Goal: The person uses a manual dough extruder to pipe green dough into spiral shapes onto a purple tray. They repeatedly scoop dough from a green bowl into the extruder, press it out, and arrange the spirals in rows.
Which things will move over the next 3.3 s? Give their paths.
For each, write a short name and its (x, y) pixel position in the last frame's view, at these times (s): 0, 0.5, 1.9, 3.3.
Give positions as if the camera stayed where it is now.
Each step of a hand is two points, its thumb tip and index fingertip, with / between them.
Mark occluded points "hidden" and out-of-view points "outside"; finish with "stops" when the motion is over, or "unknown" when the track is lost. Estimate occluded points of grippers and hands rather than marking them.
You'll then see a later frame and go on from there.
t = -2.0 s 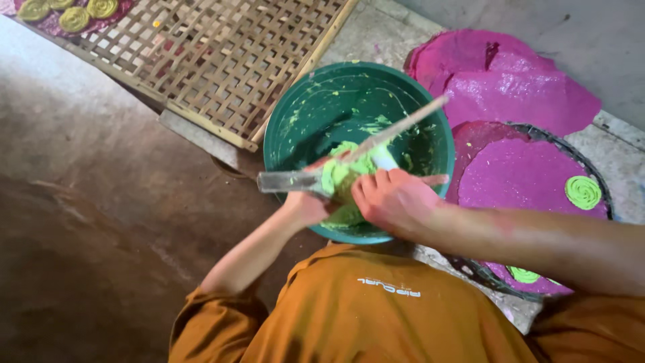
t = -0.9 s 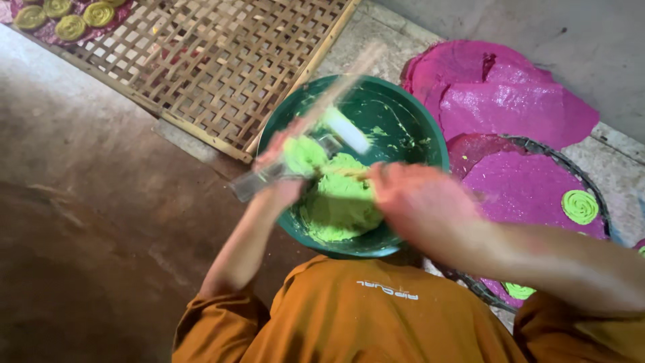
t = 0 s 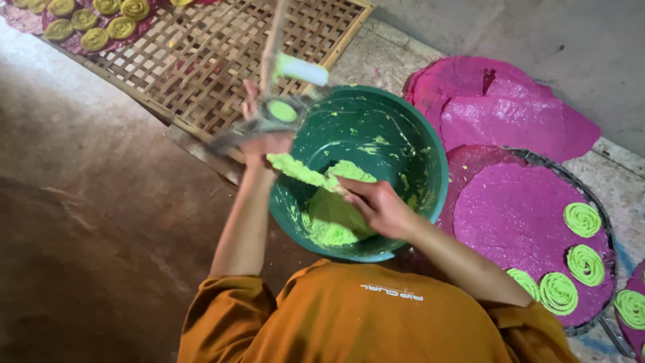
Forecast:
wooden dough extruder: (277, 103) (469, 199) (544, 253) (565, 251)
wooden spatula: (321, 180) (318, 200) stops
left hand: (291, 121)/(261, 103) (419, 238)/(436, 222) (471, 177)/(487, 188) (484, 169)/(507, 181)
right hand: (346, 198)/(335, 176) (546, 179)/(499, 118) (583, 277)/(555, 294) (609, 278)/(594, 302)

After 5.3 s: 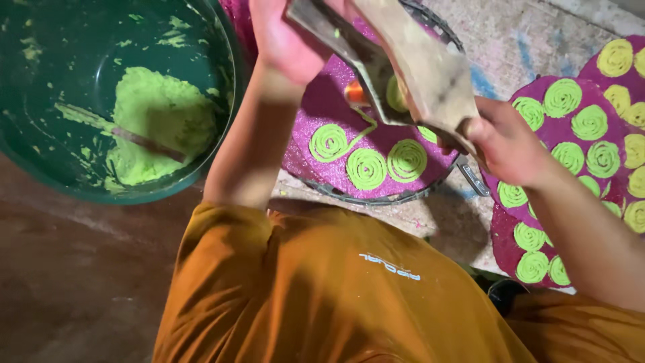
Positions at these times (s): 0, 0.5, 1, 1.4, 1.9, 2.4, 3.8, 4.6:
wooden dough extruder: (418, 81) (544, 103) (536, 110) (369, 136) (355, 117) (359, 112) (358, 98) (392, 115)
green dough spiral: (329, 143) (352, 124) (207, 101) hidden hidden hidden hidden hidden
left hand: outside (345, 137)/(355, 115) (222, 101)/(223, 80) (256, 51)/(300, 63) (246, 52)/(279, 66) (245, 44)/(280, 57) (253, 12)/(287, 29) (298, 24)/(326, 41)
right hand: (479, 124)/(447, 129) (589, 168)/(521, 139) (572, 173)/(517, 145) (419, 150)/(399, 178) (399, 131)/(406, 147) (405, 127)/(406, 138) (401, 115)/(401, 124) (438, 139)/(431, 157)

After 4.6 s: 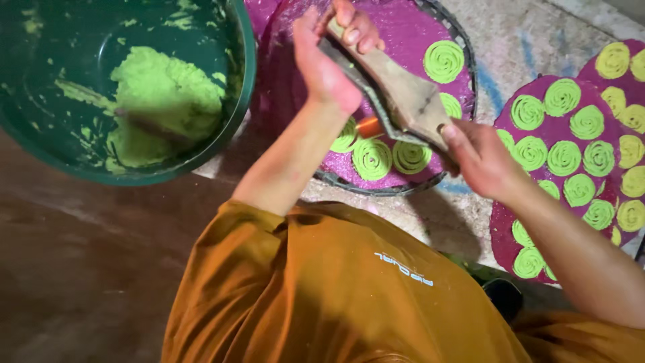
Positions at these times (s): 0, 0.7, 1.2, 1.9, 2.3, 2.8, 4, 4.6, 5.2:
wooden dough extruder: (403, 101) (411, 134) (438, 104) (492, 112) (494, 120) (505, 129) (379, 201) (275, 271) (2, 92)
small green dough scrap: hidden hidden (373, 131) hidden hidden (278, 53) hidden hidden hidden
left hand: (314, 4)/(342, 22) (294, 15)/(335, 55) unknown
right hand: (448, 127)/(439, 146) (476, 169)/(447, 186) (483, 144)/(454, 159) (519, 154)/(470, 149) (514, 165)/(466, 159) (523, 176)/(475, 167) (422, 238)/(438, 197) (351, 274)/(357, 250) (91, 72)/(59, 34)

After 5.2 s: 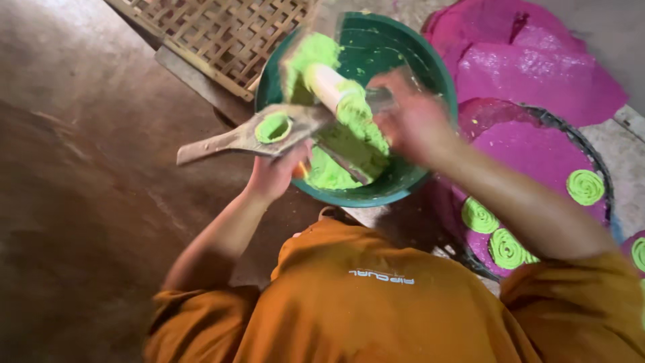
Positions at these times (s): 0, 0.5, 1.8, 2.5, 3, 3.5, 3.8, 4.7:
wooden dough extruder: (294, 111) (281, 111) (338, 117) (338, 110) (309, 83) (317, 65) (267, 36) (576, 292)
wooden spatula: (345, 163) (350, 128) (385, 143) (372, 117) (351, 80) (361, 92) (345, 134) (311, 147)
left hand: (310, 147)/(313, 131) (306, 124)/(280, 98) (342, 146)/(342, 106) (341, 134)/(339, 87) (322, 99)/(311, 67) (335, 93)/(319, 53) (293, 64)/(280, 44) (568, 295)/(576, 276)
right hand: (372, 119)/(373, 92) (367, 139)/(351, 125) (435, 164)/(416, 141) (432, 125)/(417, 109) (396, 118)/(386, 86) (377, 122)/(374, 97) (360, 159)/(348, 134) (611, 340)/outside

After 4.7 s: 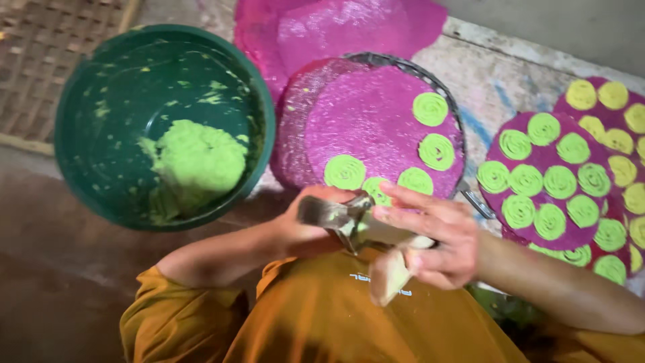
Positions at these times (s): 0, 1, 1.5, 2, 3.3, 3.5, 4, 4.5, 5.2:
wooden dough extruder: (368, 230) (446, 140) (444, 132) (456, 125) (445, 150) (432, 136) (422, 126) (430, 125) (423, 122)
left hand: (365, 235)/(374, 213) (375, 82)/(397, 69) (375, 57)/(402, 52) (391, 113)/(400, 107) (380, 85)/(407, 61) (370, 68)/(389, 62) (361, 50)/(378, 53) (360, 39)/(378, 46) (351, 33)/(372, 42)
right hand: (410, 260)/(408, 248) (497, 172)/(463, 191) (498, 169)/(471, 190) (505, 148)/(460, 161) (494, 177)/(465, 194) (478, 163)/(455, 184) (464, 158)/(449, 188) (475, 157)/(456, 185) (464, 154)/(445, 185)

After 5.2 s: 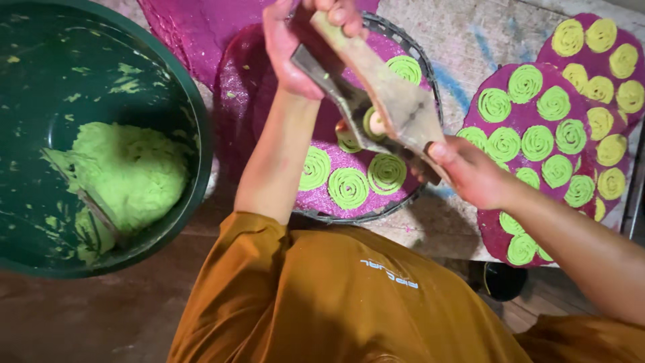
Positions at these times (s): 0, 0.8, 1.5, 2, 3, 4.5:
wooden dough extruder: (391, 113) (385, 116) (469, 146) (456, 102) (526, 153) (542, 154)
small green dough scrap: hidden hidden (371, 163) (380, 133) (335, 108) hidden
left hand: outside/(318, 11) (281, 2)/(317, 15) (373, 13)/(430, 21) (398, 112)/(407, 84) (337, 114)/(348, 89) (198, 129)/(162, 90)
right hand: (439, 147)/(419, 175) (435, 146)/(416, 177) (523, 185)/(477, 202) (495, 137)/(456, 150) (529, 208)/(481, 175) (542, 208)/(495, 174)

